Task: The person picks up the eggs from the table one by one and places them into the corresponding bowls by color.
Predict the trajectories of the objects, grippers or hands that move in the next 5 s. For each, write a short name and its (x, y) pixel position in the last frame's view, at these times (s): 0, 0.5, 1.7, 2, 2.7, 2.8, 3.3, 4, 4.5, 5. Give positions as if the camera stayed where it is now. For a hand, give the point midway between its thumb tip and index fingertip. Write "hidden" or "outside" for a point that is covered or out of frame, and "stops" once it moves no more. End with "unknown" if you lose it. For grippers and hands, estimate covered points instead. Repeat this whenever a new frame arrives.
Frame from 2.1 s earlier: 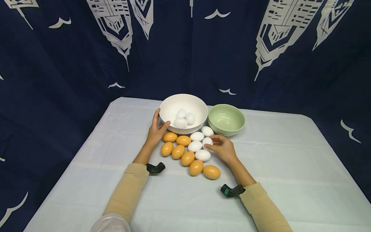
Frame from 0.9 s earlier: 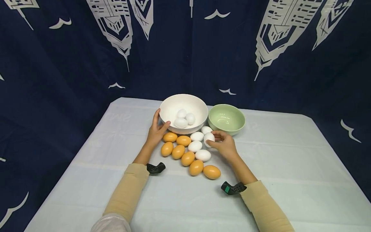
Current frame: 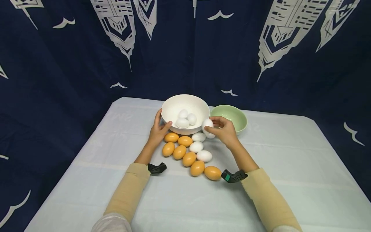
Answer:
white egg: (208, 126) (200, 119) (188, 113) (187, 114) (187, 119) (186, 120) (185, 124) (185, 124) (188, 124) (188, 124)
right hand: (211, 123) (204, 117) (192, 111) (190, 112) (189, 118) (188, 120) (188, 124) (187, 123) (189, 114) (196, 115)

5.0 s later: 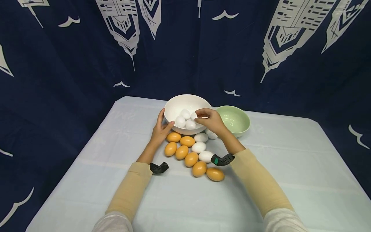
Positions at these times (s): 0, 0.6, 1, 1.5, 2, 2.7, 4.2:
white egg: (206, 157) (206, 157) (206, 157) (206, 157) (206, 157) (207, 157) (208, 147)
right hand: (199, 116) (209, 122) (209, 130) (208, 144) (211, 152) (211, 156) (212, 146)

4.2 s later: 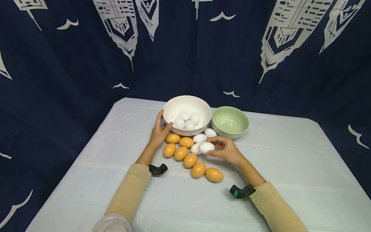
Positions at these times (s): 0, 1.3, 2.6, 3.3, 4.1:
white egg: (206, 148) (194, 122) (183, 118) (182, 124) (180, 126)
right hand: (211, 147) (199, 122) (187, 117) (185, 124) (185, 126)

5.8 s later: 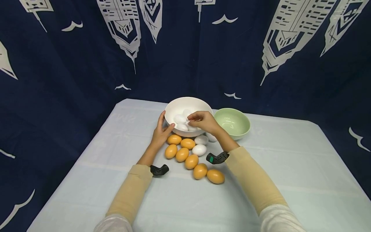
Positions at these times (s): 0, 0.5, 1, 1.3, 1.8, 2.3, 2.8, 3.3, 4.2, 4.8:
white egg: (199, 150) (199, 150) (199, 150) (199, 150) (199, 150) (199, 150) (200, 151) (200, 151) (202, 142) (203, 128)
right hand: (193, 121) (201, 124) (206, 131) (206, 138) (205, 143) (204, 148) (205, 151) (205, 151) (207, 142) (207, 128)

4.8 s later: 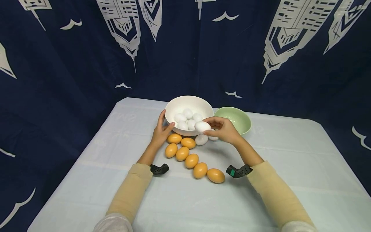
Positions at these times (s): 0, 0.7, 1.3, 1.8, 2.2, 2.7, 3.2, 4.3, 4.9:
white egg: (203, 127) (195, 114) (188, 113) (187, 117) (187, 118) (188, 122) stops
right hand: (208, 128) (200, 114) (193, 113) (191, 116) (191, 118) (191, 122) (191, 122) (199, 119) (208, 123)

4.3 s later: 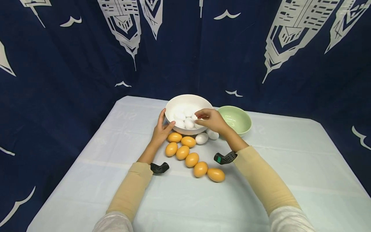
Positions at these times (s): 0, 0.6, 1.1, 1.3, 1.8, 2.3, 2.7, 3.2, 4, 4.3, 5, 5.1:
white egg: (202, 139) (202, 139) (202, 139) (202, 139) (202, 139) (202, 139) (201, 141) (200, 142) (203, 139) (204, 136) (202, 127) (201, 126)
right hand: (199, 118) (208, 122) (213, 129) (212, 132) (210, 137) (206, 138) (203, 141) (202, 142) (204, 140) (206, 137) (204, 128) (203, 127)

